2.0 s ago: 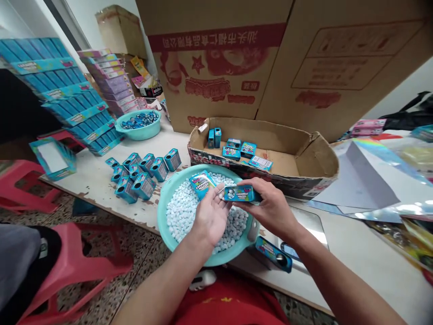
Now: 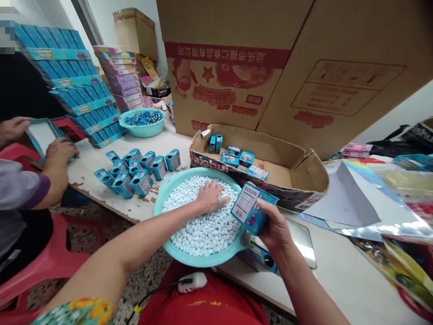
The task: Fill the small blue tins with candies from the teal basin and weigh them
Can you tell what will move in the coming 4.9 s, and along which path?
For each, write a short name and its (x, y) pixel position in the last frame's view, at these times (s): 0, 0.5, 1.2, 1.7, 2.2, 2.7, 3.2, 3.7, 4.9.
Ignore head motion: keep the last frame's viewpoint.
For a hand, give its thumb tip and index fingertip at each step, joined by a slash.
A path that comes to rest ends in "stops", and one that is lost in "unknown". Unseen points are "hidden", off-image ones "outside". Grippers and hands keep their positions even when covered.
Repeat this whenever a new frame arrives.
small blue tin: (254, 208) (235, 211) (214, 196) (217, 195) (217, 195) (232, 196) (235, 202) (216, 199) (216, 195)
left hand: (229, 197)/(223, 189) (212, 193)/(209, 195) (217, 166)/(210, 165) (223, 166)/(215, 164) (224, 166)/(218, 170) (209, 198)/(205, 197) (212, 200)/(207, 201) (210, 158)/(209, 167) (218, 159)/(214, 166)
right hand: (258, 197)/(246, 188) (237, 205)/(240, 195) (209, 201)/(216, 188) (214, 201)/(221, 188) (214, 200)/(221, 188) (236, 200)/(243, 190) (239, 200)/(246, 192) (212, 204)/(220, 192) (214, 198)/(221, 187)

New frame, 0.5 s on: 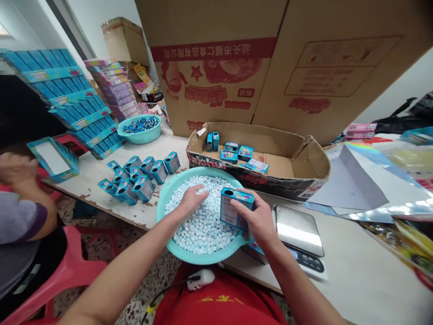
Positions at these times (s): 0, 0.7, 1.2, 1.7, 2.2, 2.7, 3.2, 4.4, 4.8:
small blue tin: (236, 208) (214, 196) (216, 194) (216, 195) (231, 194) (234, 199) (216, 199) (215, 194) (215, 192)
left hand: (211, 193)/(208, 196) (210, 166)/(203, 166) (215, 166)/(209, 165) (215, 166)/(211, 170) (209, 198)/(205, 197) (212, 200)/(208, 201) (201, 160)/(202, 168) (210, 160)/(207, 167) (212, 157)/(210, 166)
right hand: (234, 202)/(237, 192) (206, 201)/(212, 188) (211, 200)/(217, 187) (211, 200)/(217, 187) (232, 197)/(239, 187) (235, 197)/(242, 188) (209, 204)/(217, 192) (211, 198)/(217, 186) (210, 196)/(216, 185)

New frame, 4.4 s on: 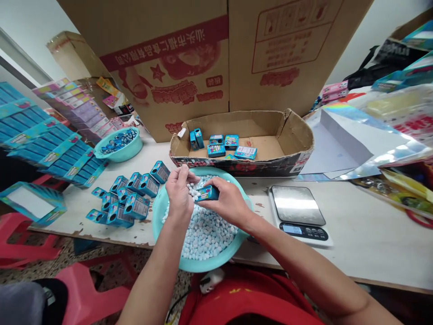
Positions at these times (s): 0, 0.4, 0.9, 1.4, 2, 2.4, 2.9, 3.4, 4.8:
small blue tin: (206, 194) (206, 192) (207, 193) (215, 197) (302, 193) (304, 192) (304, 192) (304, 192) (269, 189)
left hand: (186, 164)/(187, 171) (187, 160)/(190, 169) (193, 164)/(196, 170) (183, 176)/(186, 181) (207, 217)/(208, 213) (199, 214)/(208, 211) (206, 206)/(203, 203) (208, 206)/(202, 204) (201, 199)/(197, 195)
right hand: (200, 201)/(203, 187) (198, 200)/(201, 187) (199, 201)/(204, 187) (213, 203)/(219, 186) (315, 194)/(327, 184) (368, 212)/(370, 212) (364, 217)/(365, 216) (344, 209)/(348, 203) (269, 192)/(278, 180)

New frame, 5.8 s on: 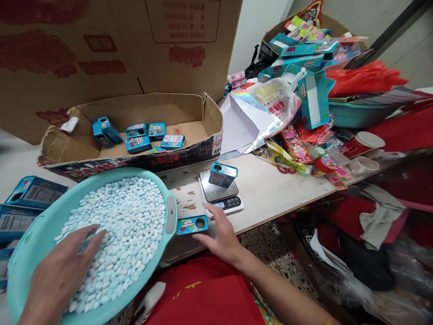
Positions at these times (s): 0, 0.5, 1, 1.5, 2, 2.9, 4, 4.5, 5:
small blue tin: (223, 175) (223, 175) (223, 175) (134, 192) (140, 186) (8, 229) outside stops
small blue tin: (192, 225) (197, 230) (195, 235) stops
small blue tin: (173, 142) (173, 142) (173, 142) (173, 142) (173, 142) (169, 146) (155, 166) (141, 179) (129, 208)
right hand: (199, 235)/(207, 209) (195, 237)/(201, 225) (225, 187)/(240, 172) (131, 209)/(130, 190) (135, 192)/(141, 175) (157, 142)/(160, 134) (136, 170)/(130, 172) (113, 219)/(113, 170) (120, 242)/(85, 212)

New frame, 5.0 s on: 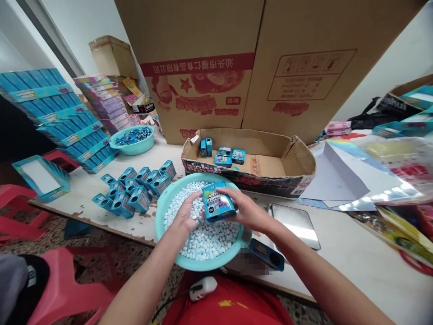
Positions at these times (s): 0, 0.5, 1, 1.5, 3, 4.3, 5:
left hand: (203, 192)/(205, 192) (191, 172)/(190, 175) (203, 166)/(199, 169) (198, 163)/(195, 168) (206, 161)/(205, 167) (202, 168)/(198, 175) (208, 162)/(204, 168)
right hand: (223, 218)/(216, 189) (220, 203)/(223, 194) (211, 208)/(215, 201) (209, 201)/(214, 195) (214, 200)/(216, 190) (213, 206)/(216, 198) (216, 202)/(221, 194)

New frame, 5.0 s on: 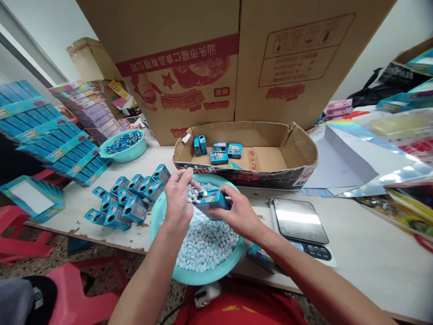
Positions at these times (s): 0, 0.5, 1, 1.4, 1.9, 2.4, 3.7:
small blue tin: (211, 201) (214, 199) (217, 203) (227, 201) (308, 206) (310, 211) (313, 204)
left hand: (194, 168)/(191, 175) (195, 167)/(193, 174) (205, 165)/(201, 172) (210, 169)/(207, 174) (213, 219)/(205, 215) (206, 200)/(201, 204) (205, 210)/(204, 203)
right hand: (209, 210)/(215, 200) (211, 205)/(217, 197) (216, 209)/(220, 198) (230, 207)/(235, 197) (313, 208)/(318, 202) (380, 223)/(372, 218) (310, 205)/(316, 200)

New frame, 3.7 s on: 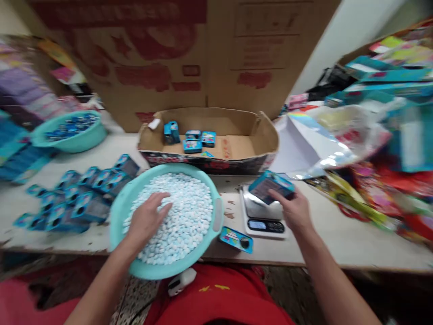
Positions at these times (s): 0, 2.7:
small blue tin: (271, 188) (101, 190)
left hand: (171, 203)/(171, 196) (178, 206)/(178, 202)

